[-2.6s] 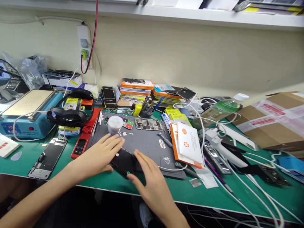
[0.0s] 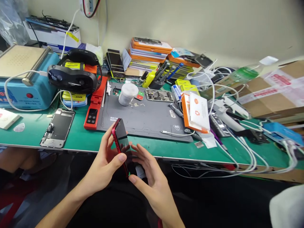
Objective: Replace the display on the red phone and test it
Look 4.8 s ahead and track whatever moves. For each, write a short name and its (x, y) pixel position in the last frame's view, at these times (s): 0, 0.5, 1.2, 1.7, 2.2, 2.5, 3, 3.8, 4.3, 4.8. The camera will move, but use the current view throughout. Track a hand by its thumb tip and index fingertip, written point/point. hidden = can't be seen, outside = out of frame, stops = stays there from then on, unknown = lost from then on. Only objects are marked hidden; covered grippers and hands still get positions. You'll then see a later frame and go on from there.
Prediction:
red phone: (123, 147) (124, 150) (125, 153) (126, 152) (111, 127) (110, 127) (119, 129) (114, 127) (109, 124) (110, 124)
clear protective film: hidden hidden hidden hidden hidden hidden hidden (116, 122) (107, 160) (95, 165)
left hand: (123, 152)/(115, 124) (127, 158)/(118, 128) (125, 164)/(116, 129) (122, 157)/(123, 131) (100, 114)/(122, 117) (102, 114)/(120, 119) (112, 117)/(126, 123) (107, 114)/(121, 120) (97, 113)/(121, 118) (98, 113)/(118, 114)
right hand: (129, 173)/(137, 146) (129, 175)/(133, 147) (125, 180)/(135, 148) (134, 174)/(136, 148) (141, 137)/(133, 131) (131, 127)/(124, 121) (140, 124)/(134, 118) (126, 125)/(123, 127) (112, 172)/(107, 175) (81, 194)/(79, 195)

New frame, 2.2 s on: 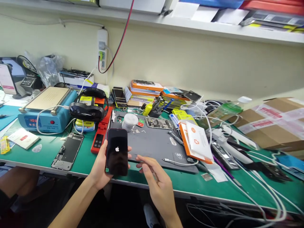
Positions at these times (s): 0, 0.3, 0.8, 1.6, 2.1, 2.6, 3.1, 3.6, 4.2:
red phone: (117, 152) (116, 151) (123, 154) (120, 152) (115, 148) (116, 148) (116, 147) (115, 148) (114, 149)
clear protective film: hidden hidden hidden (121, 148) (112, 186) (101, 189) (103, 184) (105, 180) (87, 155)
left hand: (108, 139)/(126, 143) (110, 139)/(125, 145) (118, 143)/(130, 149) (114, 140)/(125, 145) (105, 138)/(125, 144) (106, 138)/(123, 139) (106, 137)/(122, 137) (104, 138)/(125, 143) (103, 137)/(120, 139)
right hand: (144, 164)/(137, 157) (135, 153)/(128, 147) (142, 151)/(137, 144) (130, 151)/(127, 152) (116, 199)/(111, 203) (88, 217)/(85, 219) (70, 202)/(68, 200) (127, 175)/(124, 164) (81, 214)/(82, 182)

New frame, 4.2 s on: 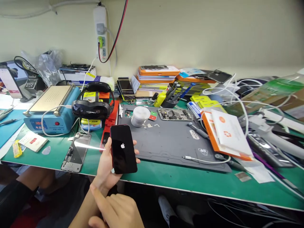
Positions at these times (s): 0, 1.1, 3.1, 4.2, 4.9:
red phone: (123, 149) (123, 150) (125, 149) (156, 155) (157, 154)
clear protective film: (94, 158) hidden (117, 184) (158, 170) (151, 144)
left hand: (111, 136)/(130, 137) (113, 140)/(133, 140) (115, 138)/(130, 135) (132, 151)/(135, 138) (150, 159)/(136, 135)
right hand: outside/(91, 189) (140, 153)/(137, 139) (125, 152)/(118, 149) (168, 157)/(162, 146) (167, 158)/(165, 148)

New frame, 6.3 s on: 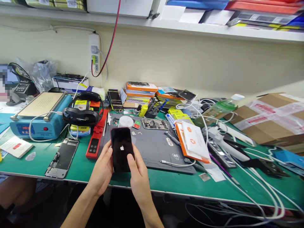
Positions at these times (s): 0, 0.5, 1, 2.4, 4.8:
left hand: (111, 145)/(113, 137) (110, 144)/(110, 137) (112, 146)/(113, 139) (112, 147)/(115, 140) (109, 154)/(118, 143)
right hand: (130, 153)/(128, 141) (133, 147)/(132, 137) (132, 152)/(130, 141) (119, 176)/(131, 146) unknown

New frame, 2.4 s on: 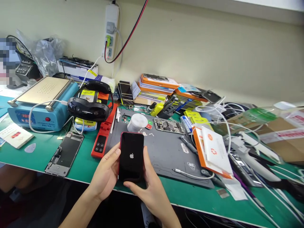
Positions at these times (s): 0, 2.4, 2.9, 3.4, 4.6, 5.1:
left hand: (121, 148)/(124, 140) (120, 159)/(127, 143) (120, 156)/(126, 143) (122, 152)/(124, 141) (122, 147)/(123, 138) (122, 147)/(123, 138)

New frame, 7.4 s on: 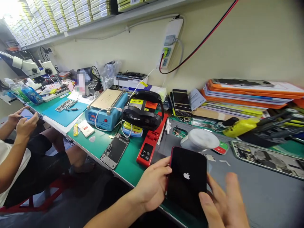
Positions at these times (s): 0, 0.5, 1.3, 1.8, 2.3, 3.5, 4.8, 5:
red phone: (186, 181) (189, 182) (191, 181) (192, 176) (191, 177) (190, 175) stops
left hand: (179, 172)/(183, 156) (179, 171)/(183, 157) (183, 172)/(183, 156) (180, 166)/(179, 153) (177, 163)/(180, 153) (176, 162)/(179, 151) (176, 163)/(177, 151) (176, 163)/(177, 151)

